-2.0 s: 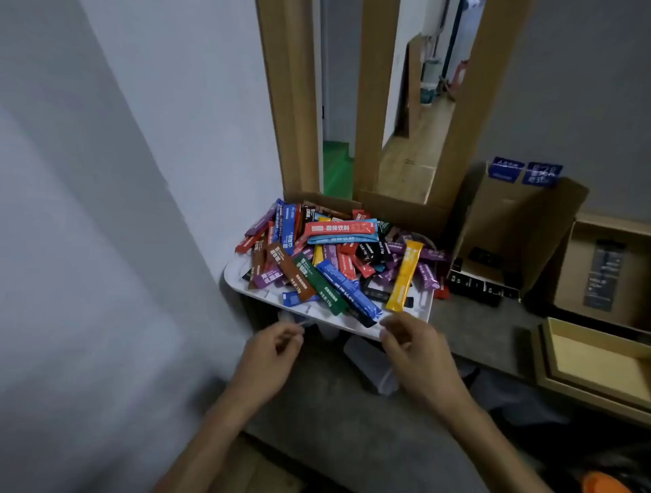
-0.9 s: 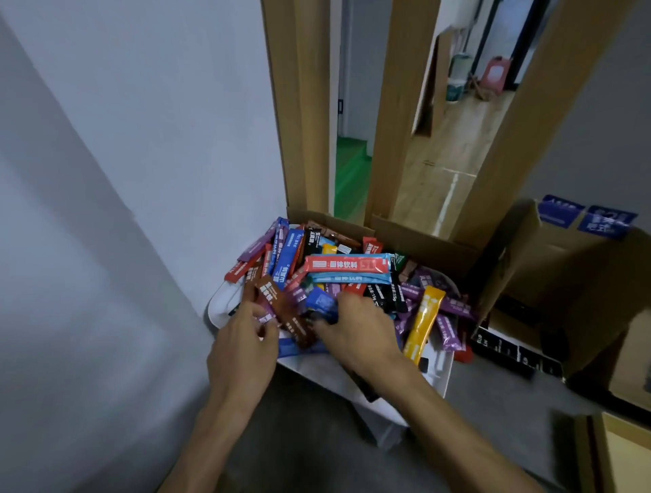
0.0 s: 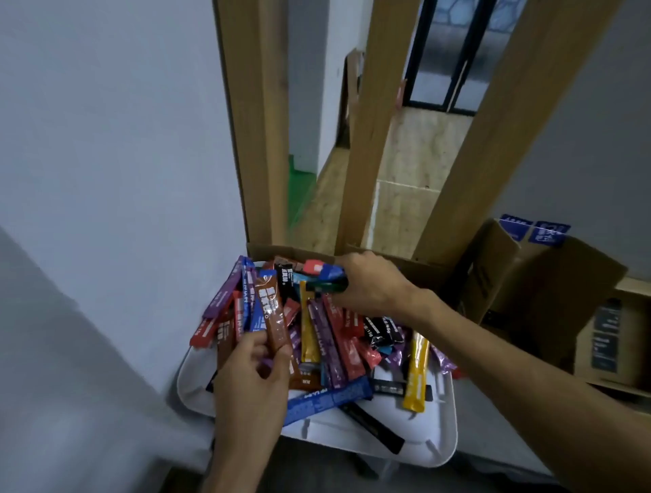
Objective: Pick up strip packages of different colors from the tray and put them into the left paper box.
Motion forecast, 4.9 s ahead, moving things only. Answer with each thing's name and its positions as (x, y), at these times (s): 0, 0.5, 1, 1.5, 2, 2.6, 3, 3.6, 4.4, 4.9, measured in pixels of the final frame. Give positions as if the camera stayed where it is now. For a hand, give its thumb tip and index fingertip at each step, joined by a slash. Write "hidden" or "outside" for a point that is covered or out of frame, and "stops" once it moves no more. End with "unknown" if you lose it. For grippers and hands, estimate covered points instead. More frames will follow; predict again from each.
brown strip package: (275, 320) (466, 318) (590, 351) (555, 322) (538, 302) (538, 295) stops
light blue strip package: hidden (516, 354) (644, 383) outside outside outside outside (593, 349) (533, 289) (533, 283)
green strip package: (328, 286) (540, 398) outside outside outside outside outside outside outside outside
coral red strip package: (314, 267) (531, 325) outside outside hidden hidden hidden hidden hidden hidden
dark blue strip package: (334, 272) (578, 367) outside outside outside outside outside outside outside outside
left hand: (291, 343)/(279, 334) (472, 332)/(475, 333) (589, 326)/(580, 308) (545, 323)/(550, 327) (520, 318)/(532, 268) (604, 345)/(596, 356) (621, 401)/(619, 405) (540, 322)/(529, 307) (524, 285)/(524, 273) (526, 303)/(525, 277)
right hand: (329, 292)/(336, 282) (484, 368)/(484, 359) (612, 394)/(608, 385) outside outside outside (650, 363)/(629, 354) (636, 390)/(629, 382) (643, 427)/(626, 431) (641, 414)/(616, 427)

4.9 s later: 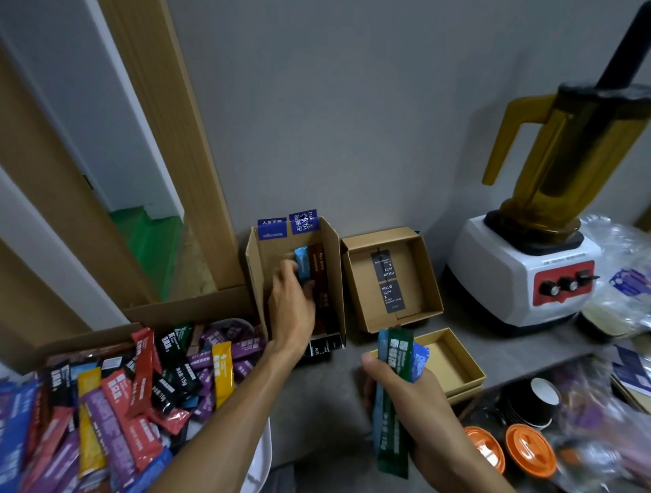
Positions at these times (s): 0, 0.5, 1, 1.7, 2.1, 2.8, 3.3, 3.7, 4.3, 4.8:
light blue strip package: (380, 396) (365, 340) (305, 339) (282, 355) (289, 271) (287, 265) (276, 284) stops
green strip package: (396, 399) (389, 353) (384, 356) (359, 398) (392, 395) (393, 388) (378, 343) (346, 345) (281, 367) (284, 281)
coral red strip package: hidden hidden (381, 301) (350, 344) (394, 355) (382, 340) (386, 385) (350, 392) (336, 368) (306, 335)
dark blue strip package: (419, 361) (424, 323) (409, 326) (372, 348) (412, 367) (413, 353) (408, 313) (381, 317) (345, 349) (308, 289)
left hand: (310, 288)/(301, 266) (341, 359)/(350, 366) (267, 355)/(282, 343) (277, 326)/(278, 314) (294, 279)/(282, 257) (305, 298)/(293, 266) (329, 328)/(337, 340) (326, 377)/(327, 366) (250, 330)/(251, 320) (261, 272)/(251, 232)
right hand: (363, 359)/(362, 375) (376, 311)/(358, 303) (371, 306)/(350, 324) (313, 379)/(317, 367) (359, 374)/(359, 364) (364, 350)/(359, 370) (379, 300)/(366, 324) (327, 309)/(333, 324) (313, 392)/(321, 383) (285, 308)/(295, 302)

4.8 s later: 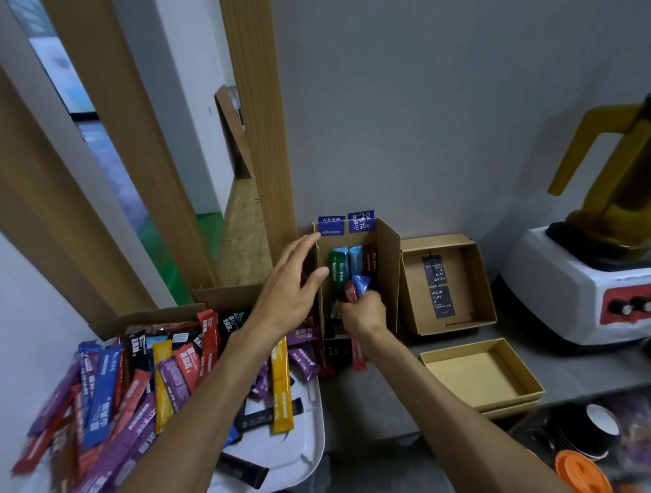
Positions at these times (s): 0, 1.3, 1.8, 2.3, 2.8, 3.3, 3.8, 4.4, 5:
coral red strip package: (356, 330) (360, 315) (385, 319) (342, 332) (370, 292) (374, 277) stops
dark blue strip package: (360, 287) (363, 274) (418, 293) (421, 344) (440, 375) (463, 377) (462, 335) (409, 333) (384, 329)
left hand: (326, 265)/(319, 227) (333, 246)/(321, 223) (371, 351)/(374, 355) (307, 340)/(318, 337) (368, 281)/(361, 269) (364, 293)/(365, 260) (398, 311)/(402, 322) (350, 321)/(362, 325) (366, 302)/(359, 286)
right hand: (337, 303)/(345, 298) (338, 281)/(341, 286) (374, 282)/(365, 281) (389, 321)/(383, 320) (413, 330)/(404, 341) (450, 337)/(436, 346) (479, 307)/(440, 315) (452, 323)/(428, 330) (400, 356)/(395, 354)

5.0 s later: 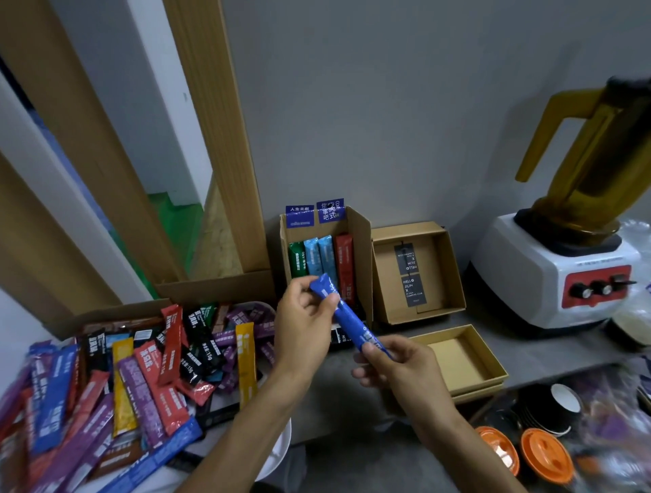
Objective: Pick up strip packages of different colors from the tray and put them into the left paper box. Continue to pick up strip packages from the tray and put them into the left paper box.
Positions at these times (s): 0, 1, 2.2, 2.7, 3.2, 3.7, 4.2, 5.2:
dark blue strip package: (349, 320) (327, 251) (329, 269) stops
purple strip package: (140, 401) (140, 401) (140, 401) (125, 400) (131, 387) (97, 408) (109, 381) (323, 303)
coral red strip package: (162, 387) (162, 387) (162, 387) (162, 387) (162, 387) (174, 379) (194, 357) (409, 382)
black strip package: hidden hidden hidden (173, 391) (187, 425) (205, 407) (192, 422) (405, 320)
dark red strip package: (170, 345) (170, 345) (160, 347) (164, 349) (153, 361) (172, 347) (195, 330) (399, 324)
yellow strip package: (246, 366) (246, 366) (161, 320) (154, 332) (141, 348) (150, 323) (194, 309) (416, 314)
left hand: (333, 293)/(325, 276) (330, 287)/(330, 243) (123, 400)/(114, 403) (128, 393)/(115, 393) (135, 400)/(117, 394) (101, 406)/(89, 409) (113, 390)/(99, 389) (327, 292)/(326, 278)
right hand: (366, 347)/(362, 344) (388, 329)/(384, 320) (152, 352)/(189, 339) (165, 359)/(184, 345) (147, 388)/(170, 373) (145, 356)/(168, 342) (178, 334)/(174, 341) (374, 351)/(377, 343)

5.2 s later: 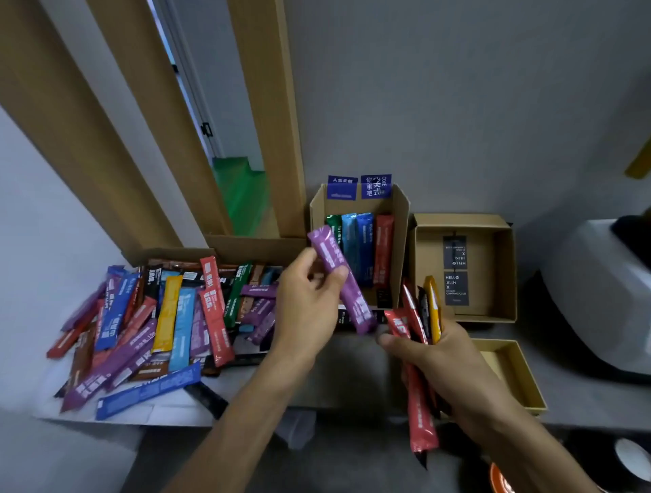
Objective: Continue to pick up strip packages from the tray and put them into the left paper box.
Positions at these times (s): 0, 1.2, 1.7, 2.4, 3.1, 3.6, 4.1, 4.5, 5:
purple strip package: (341, 278) (348, 244) stops
coral red strip package: (412, 381) (435, 284) (352, 285) (307, 295) (330, 238) (339, 254) (324, 226) stops
black strip package: (423, 315) (448, 317) (384, 326) (350, 339) (383, 380) (395, 350) (376, 301) (338, 286) (371, 290)
dark red strip package: (414, 317) (462, 294) (434, 289) (419, 297) (409, 325) (424, 330) (440, 306) (430, 328) (431, 344)
black strip package: hidden (482, 269) (455, 266) (435, 268) (422, 297) (450, 292) (482, 287) (455, 297) (463, 318)
yellow strip package: (433, 310) (491, 275) (466, 267) (447, 272) (432, 299) (459, 297) (490, 291) (467, 297) (475, 323)
left hand: (345, 269)/(347, 253) (385, 300)/(399, 320) (346, 316)/(349, 313) (307, 303)/(303, 290) (346, 196)/(352, 191) (349, 205)/(345, 199) (359, 316)/(363, 324) (325, 284)/(329, 290) (373, 209)/(370, 220)
right hand: (380, 339)/(387, 332) (436, 270)/(432, 281) (402, 277)/(405, 275) (387, 293)/(391, 284) (380, 317)/(376, 320) (423, 291)/(402, 307) (450, 272)/(423, 280) (394, 311)/(408, 299) (412, 316)/(412, 313)

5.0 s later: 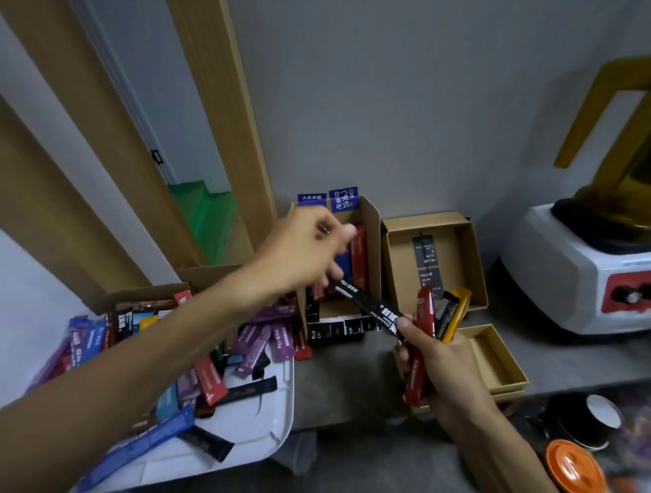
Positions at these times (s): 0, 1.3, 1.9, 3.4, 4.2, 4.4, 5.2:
black strip package: (368, 305) (364, 267) (359, 263) stops
dark red strip package: (420, 343) (439, 344) (384, 304) (343, 242) (342, 261) stops
black strip package: (445, 313) (458, 308) (407, 333) (431, 337) (411, 304) (381, 306) (346, 297)
yellow strip package: (456, 315) (472, 310) (431, 322) (448, 328) (449, 319) (452, 317) (417, 335)
left hand: (349, 224)/(347, 235) (355, 270)/(365, 232) (374, 263)/(373, 267) (337, 284)/(339, 249) (372, 321)/(376, 328) (339, 314)/(347, 303) (331, 263)/(330, 258)
right hand: (399, 319)/(398, 316) (431, 306)/(414, 325) (392, 306)/(375, 303) (420, 317)/(406, 313) (416, 291)/(406, 297) (424, 288)/(419, 296) (375, 331)/(373, 321)

